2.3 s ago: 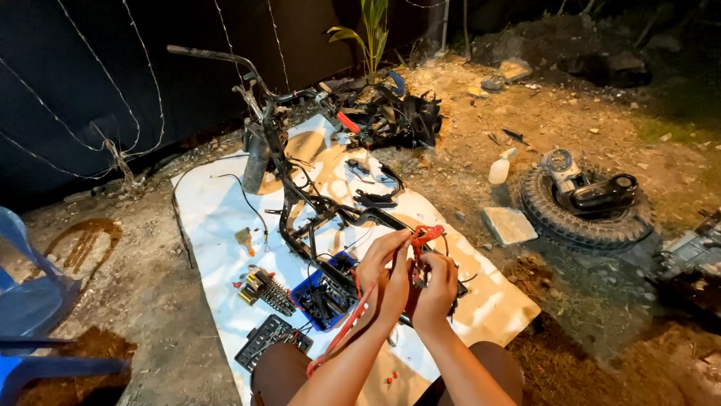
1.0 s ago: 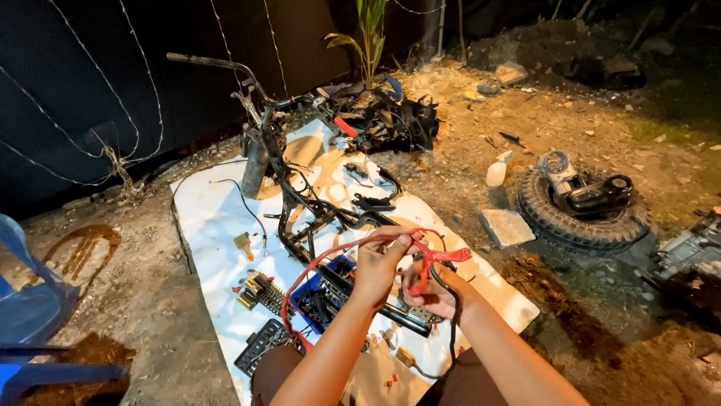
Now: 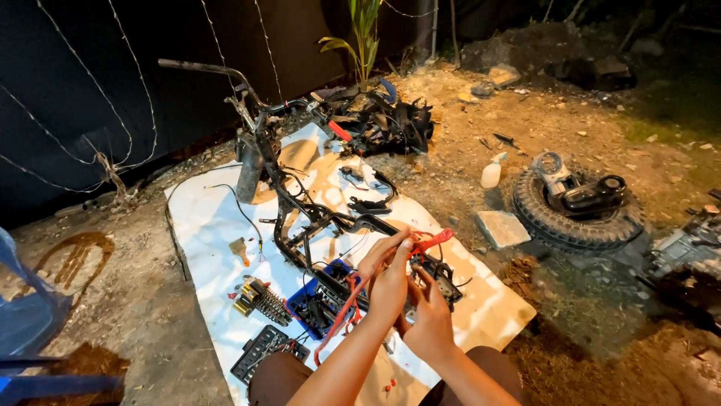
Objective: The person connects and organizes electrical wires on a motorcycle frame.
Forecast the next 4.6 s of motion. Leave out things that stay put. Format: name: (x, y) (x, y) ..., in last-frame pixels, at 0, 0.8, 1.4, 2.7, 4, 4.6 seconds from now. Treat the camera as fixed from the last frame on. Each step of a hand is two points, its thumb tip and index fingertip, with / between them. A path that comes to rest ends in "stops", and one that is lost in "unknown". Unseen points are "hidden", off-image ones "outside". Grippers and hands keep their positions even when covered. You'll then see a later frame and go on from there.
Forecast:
red wiring harness: (410, 241) (413, 246) (424, 272) (411, 252) (411, 246) (427, 272)
strip of red tape: (428, 242) (432, 252) (451, 260) (425, 287) (429, 265) (472, 244)
left hand: (409, 242)/(408, 231) (411, 253)/(414, 244) (426, 270)/(432, 267) (409, 246)/(415, 246) (406, 247)/(411, 241) (424, 266)/(431, 266)
right hand: (397, 306)/(405, 282) (442, 261)/(442, 243) (459, 246)/(459, 241) (418, 315)/(416, 303) (442, 280)/(437, 264) (513, 218)/(505, 211)

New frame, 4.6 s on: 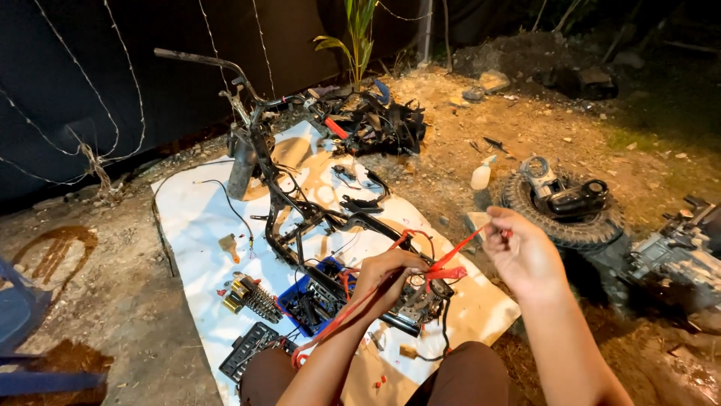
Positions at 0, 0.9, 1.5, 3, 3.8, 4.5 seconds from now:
red wiring harness: (419, 272) (396, 256) (387, 252) (390, 253) (401, 269) (389, 259)
strip of red tape: (462, 245) (425, 288) (436, 273) (429, 263) (453, 289) (432, 296)
left hand: (416, 266)/(423, 266) (391, 250)/(393, 249) (377, 246)/(382, 244) (377, 243)/(380, 238) (394, 261)/(403, 260) (377, 251)/(379, 250)
right hand: (501, 220)/(494, 213) (428, 309)/(423, 308) (455, 277)/(455, 297) (422, 270)/(419, 261) (445, 262)/(437, 266) (426, 291)/(429, 295)

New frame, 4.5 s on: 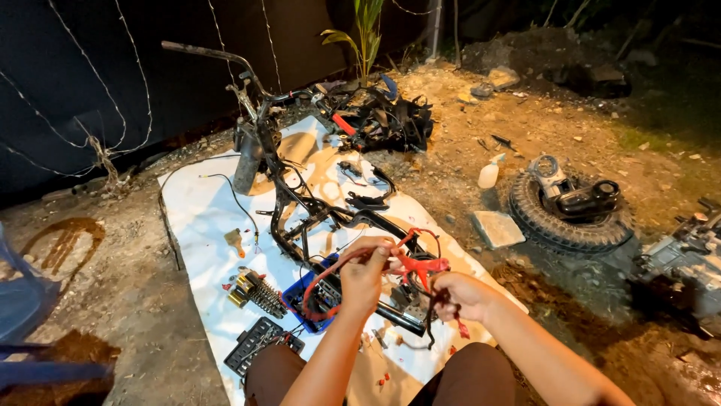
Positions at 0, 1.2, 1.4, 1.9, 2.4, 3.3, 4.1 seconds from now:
red wiring harness: (397, 255) (393, 254) (379, 251) (382, 246) (383, 244) (395, 247) (407, 253)
strip of red tape: (439, 293) (434, 295) (427, 311) (424, 278) (407, 267) (410, 275) (445, 253)
left hand: (385, 246)/(387, 245) (380, 245)/(383, 242) (361, 239)/(362, 232) (362, 231)/(364, 228) (367, 232)/(369, 229) (398, 256)/(391, 245) (401, 273)/(409, 256)
right hand: (433, 287)/(436, 292) (425, 285)/(427, 300) (434, 317)/(435, 325) (457, 265)/(450, 270) (414, 261)/(414, 259) (419, 257)/(420, 258) (440, 225)/(434, 227)

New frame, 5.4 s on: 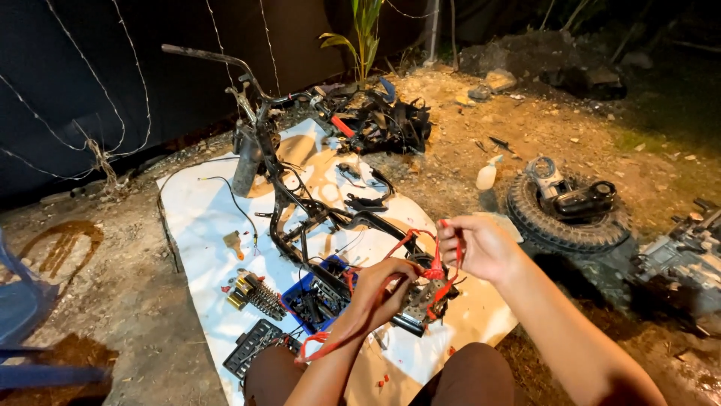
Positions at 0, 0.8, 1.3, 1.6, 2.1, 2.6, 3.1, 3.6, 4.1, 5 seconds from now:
red wiring harness: (419, 272) (380, 238) (397, 252) (414, 267) (376, 245) (396, 249) (372, 237) (375, 233) (366, 228) (342, 228)
strip of red tape: (456, 250) (426, 287) (453, 271) (439, 219) (419, 275) (435, 281) (455, 267) (453, 258) (438, 274) (444, 252)
left hand: (411, 282)/(413, 275) (374, 242)/(368, 240) (393, 255)/(394, 251) (408, 271)/(407, 268) (370, 251)/(363, 249) (386, 257)/(390, 252) (366, 238)/(361, 237) (371, 239)/(362, 238) (357, 235)/(349, 233) (334, 237)/(326, 235)
right hand: (449, 220)/(448, 226) (441, 288)/(436, 292) (461, 235)/(454, 236) (449, 183)/(447, 189) (414, 275)/(419, 282) (447, 259)/(441, 259) (471, 247)/(462, 253) (458, 245)/(448, 247) (428, 260)/(448, 217) (469, 258)/(461, 253)

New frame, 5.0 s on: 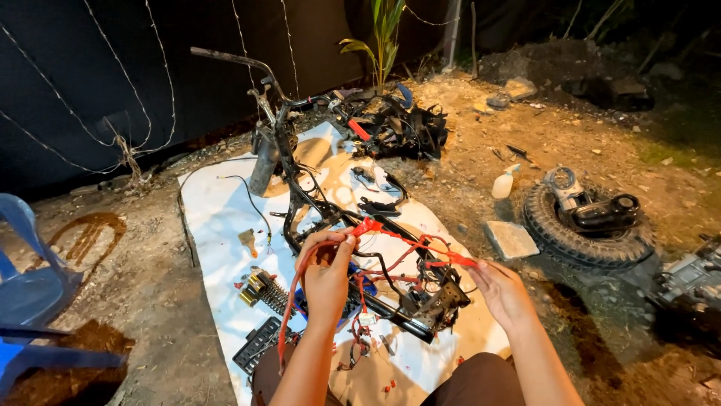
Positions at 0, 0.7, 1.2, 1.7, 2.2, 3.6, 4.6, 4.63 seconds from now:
red wiring harness: (356, 231) (360, 233) (366, 236) (373, 238) (374, 238) (379, 238) stops
strip of red tape: (457, 259) (462, 280) (445, 253) (423, 242) (428, 255) (431, 264) (432, 244) (432, 244)
left hand: (348, 240)/(340, 238) (353, 242)/(345, 241) (359, 245)/(351, 243) (366, 245)/(359, 243) (367, 245)/(358, 243) (370, 245)/(361, 244) stops
right hand: (484, 266)/(475, 261) (472, 259)/(466, 249) (458, 249)/(457, 238) (443, 240)/(432, 236) (438, 242)/(440, 231) (444, 255)/(439, 241) (458, 247)/(454, 237) (458, 246)/(454, 233)

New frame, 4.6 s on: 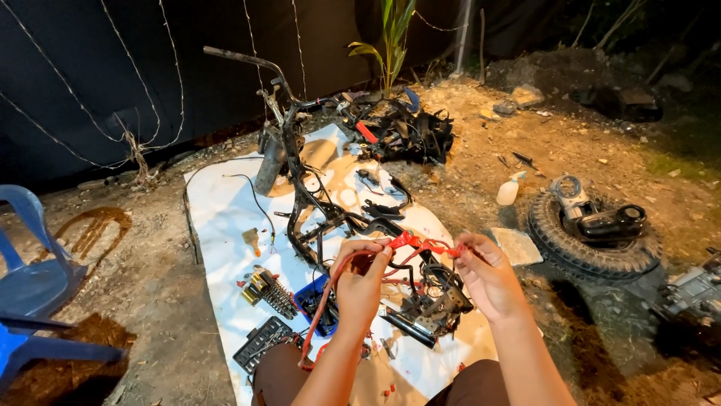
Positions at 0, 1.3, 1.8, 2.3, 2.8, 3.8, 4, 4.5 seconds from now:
red wiring harness: (393, 244) (399, 247) (402, 249) (403, 250) (405, 251) (409, 255) (413, 256) (424, 266)
strip of red tape: (444, 250) (440, 245) (430, 247) (432, 249) (429, 252) (424, 250) (425, 251) (438, 265)
left hand: (385, 251)/(375, 248) (394, 253)/(385, 251) (396, 254)/(387, 252) (397, 255)/(389, 253) (398, 255)/(389, 253) (406, 258)/(400, 258) (411, 260)/(405, 258) (422, 277)/(426, 269)
right hand: (470, 253)/(466, 240) (461, 242)/(454, 238) (453, 248)/(453, 238) (454, 252)/(444, 243) (432, 269)/(444, 262) (435, 255)/(442, 240) (434, 258)/(446, 242) (443, 257)/(440, 246)

